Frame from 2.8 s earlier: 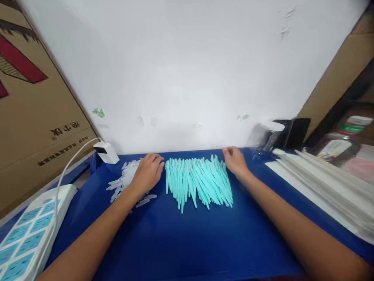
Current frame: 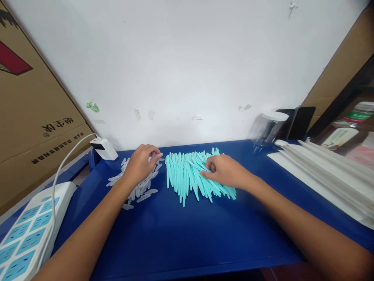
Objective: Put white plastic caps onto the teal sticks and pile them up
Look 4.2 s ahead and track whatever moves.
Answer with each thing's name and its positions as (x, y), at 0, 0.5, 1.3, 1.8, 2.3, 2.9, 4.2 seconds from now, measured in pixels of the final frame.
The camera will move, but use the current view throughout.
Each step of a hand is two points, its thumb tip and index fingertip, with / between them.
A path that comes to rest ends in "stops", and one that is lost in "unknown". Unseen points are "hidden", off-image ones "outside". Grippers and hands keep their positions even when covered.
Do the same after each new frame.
bunch of teal sticks: (212, 173) (206, 158) (200, 152) (197, 156) (198, 155) (197, 160) (196, 162)
white plastic cap: hidden (161, 153) (171, 155) (180, 160) (182, 160) (180, 165) (182, 169)
white plastic cap: hidden hidden hidden hidden (158, 166) (172, 156) (181, 160)
left hand: (161, 155)/(160, 156) (163, 147)/(162, 150) (169, 152)/(169, 153) (177, 160)/(177, 160) (163, 169)/(157, 169) (170, 155)/(170, 155) (163, 177)/(160, 175)
right hand: (203, 173)/(212, 174) (203, 157)/(210, 162) (201, 153)/(205, 158) (198, 157)/(204, 162) (200, 156)/(206, 161) (198, 160)/(205, 165) (198, 164)/(205, 167)

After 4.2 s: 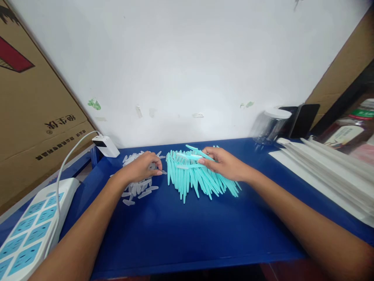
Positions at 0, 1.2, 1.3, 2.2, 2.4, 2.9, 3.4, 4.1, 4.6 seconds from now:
bunch of teal sticks: (198, 159) (195, 168) stops
white plastic cap: (183, 166) (181, 180) (181, 181) (180, 183) (181, 183) (179, 181) stops
white plastic cap: (182, 157) (179, 168) (178, 169) (178, 171) (178, 171) (177, 171) (179, 170) (177, 170) hidden
white plastic cap: (163, 173) (175, 157) (176, 158) (177, 156) (179, 159) (182, 161) (185, 160) (184, 160) hidden
white plastic cap: hidden hidden hidden hidden hidden hidden (157, 179) (176, 162) (183, 164)
left hand: (165, 174)/(161, 172) (172, 154)/(171, 156) (173, 153)/(172, 156) (174, 154)/(172, 157) (177, 156)/(175, 160) (170, 152)/(170, 148) (165, 176)/(161, 174) (177, 160)/(175, 158) (183, 164)/(179, 167)
right hand: (199, 161)/(206, 165) (196, 173)/(205, 173) (196, 174)/(205, 174) (196, 175)/(208, 179) (195, 175)/(208, 180) (194, 177)/(209, 181) (195, 174)/(211, 179) (195, 175)/(209, 180) (194, 174)/(207, 180)

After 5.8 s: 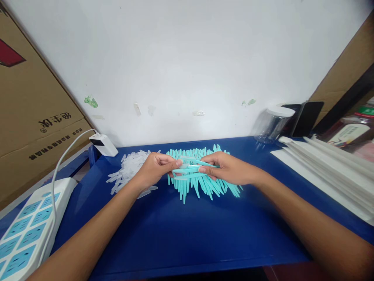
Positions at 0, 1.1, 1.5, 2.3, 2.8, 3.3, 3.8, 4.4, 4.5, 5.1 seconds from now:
bunch of teal sticks: (195, 168) (192, 170) (194, 154) (191, 177) (234, 142) (264, 162) stops
bunch of teal sticks: hidden hidden hidden hidden hidden hidden (222, 168) (221, 152) (220, 146) (200, 159)
single teal stick: hidden hidden hidden hidden hidden hidden hidden (248, 193) (262, 216) (262, 216)
left hand: (183, 165)/(181, 171) (190, 169)/(189, 173) (189, 163)/(195, 162) (198, 179)/(207, 178) (187, 165)/(187, 153) (168, 151)/(167, 150) (154, 151)/(146, 155) (154, 150)/(147, 154) (155, 152)/(149, 155) (161, 173)/(160, 168)
right hand: (199, 173)/(212, 180) (192, 175)/(205, 179) (199, 153)/(204, 165) (178, 202)/(186, 209) (218, 137)/(218, 146) (249, 151)/(255, 151) (209, 167)/(227, 168) (212, 150)/(217, 157) (213, 142)/(217, 152) (196, 162)/(204, 174)

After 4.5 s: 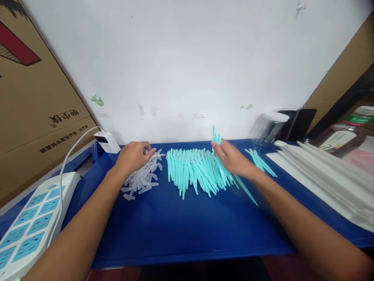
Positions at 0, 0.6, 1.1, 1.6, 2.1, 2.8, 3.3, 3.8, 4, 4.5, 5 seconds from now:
bunch of teal sticks: (219, 147) (200, 157) (199, 162) (203, 158) (203, 159) (203, 160) (201, 168) (200, 174) (200, 174) (199, 178) (201, 169)
white plastic cap: hidden (157, 166) (167, 154) (178, 155) (182, 159) (185, 160) (181, 174) (180, 183) (180, 183) (178, 183) (184, 174)
white plastic cap: hidden hidden hidden hidden hidden (157, 179) (178, 156) (186, 163) (188, 164) (193, 171) hidden
left hand: (157, 150)/(151, 154) (163, 170)/(162, 166) (168, 154)/(167, 153) (177, 157)/(175, 153) (179, 160)/(176, 152) (160, 185)/(154, 180) (179, 156)/(179, 154) (184, 163)/(184, 161) (185, 164)/(185, 161) (192, 169)/(193, 166) (158, 200)/(159, 190)
right hand: (212, 143)/(216, 152) (197, 159)/(203, 171) (191, 169)/(200, 170) (197, 166)/(207, 166) (197, 167)/(206, 167) (198, 165)/(209, 165) (197, 182)/(207, 179) (196, 190)/(204, 185) (196, 190)/(204, 186) (192, 189)/(196, 186) (198, 181)/(203, 176)

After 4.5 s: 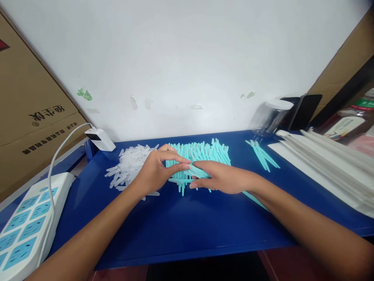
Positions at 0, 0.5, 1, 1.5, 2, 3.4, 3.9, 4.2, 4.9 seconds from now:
bunch of teal sticks: (198, 173) (200, 163) (200, 164) (200, 163) (201, 163) (199, 167) (202, 159) (202, 160) (200, 165)
white plastic cap: (175, 180) (181, 169) (180, 171) (179, 170) (180, 168) hidden (182, 163) (181, 165) hidden
white plastic cap: (153, 194) (153, 194) (173, 151) (186, 160) (188, 160) (193, 165) hidden hidden hidden
white plastic cap: hidden hidden hidden hidden hidden hidden (149, 185) (164, 161) (187, 158)
left hand: (190, 164)/(191, 161) (155, 197)/(157, 187) (174, 157)/(175, 152) (184, 160)/(179, 156) (184, 162)/(181, 158) (194, 169)/(189, 173) (153, 190)/(155, 181) (168, 169)/(164, 167) (187, 158)/(183, 158)
right hand: (190, 186)/(195, 182) (197, 177)/(202, 171) (197, 181)/(202, 174) (196, 179)/(201, 172) (197, 178)/(202, 172) (194, 183)/(193, 169) (197, 170)/(196, 156) (196, 172)/(195, 157) (195, 178)/(195, 167)

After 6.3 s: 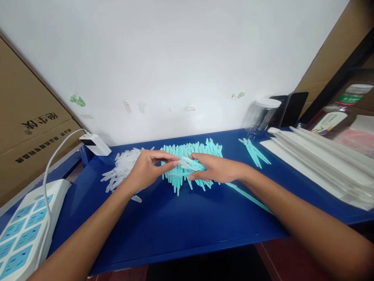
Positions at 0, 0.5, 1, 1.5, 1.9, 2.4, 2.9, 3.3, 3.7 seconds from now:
bunch of teal sticks: (193, 166) (194, 165) (192, 169) (194, 159) (195, 156) (193, 157) (191, 160) (199, 146) (247, 129)
white plastic cap: hidden hidden hidden (173, 164) (174, 162) (171, 162) (167, 172) (174, 147) (232, 128)
white plastic cap: hidden hidden hidden hidden (143, 187) (161, 159) (166, 153) (160, 148) (163, 151)
left hand: (179, 164)/(180, 161) (177, 163)/(178, 160) (186, 170)/(186, 169) (158, 163)/(155, 163) (148, 192)/(144, 186) (166, 161)/(160, 160) (172, 155)/(165, 151) (165, 147)/(162, 143) (168, 150)/(167, 148)
right hand: (188, 181)/(188, 166) (190, 178)/(190, 166) (186, 183)/(186, 168) (187, 173)/(188, 157) (189, 169)/(190, 155) (195, 159)/(197, 161) (187, 159)/(192, 164) (195, 142)/(194, 146) (246, 127)/(244, 128)

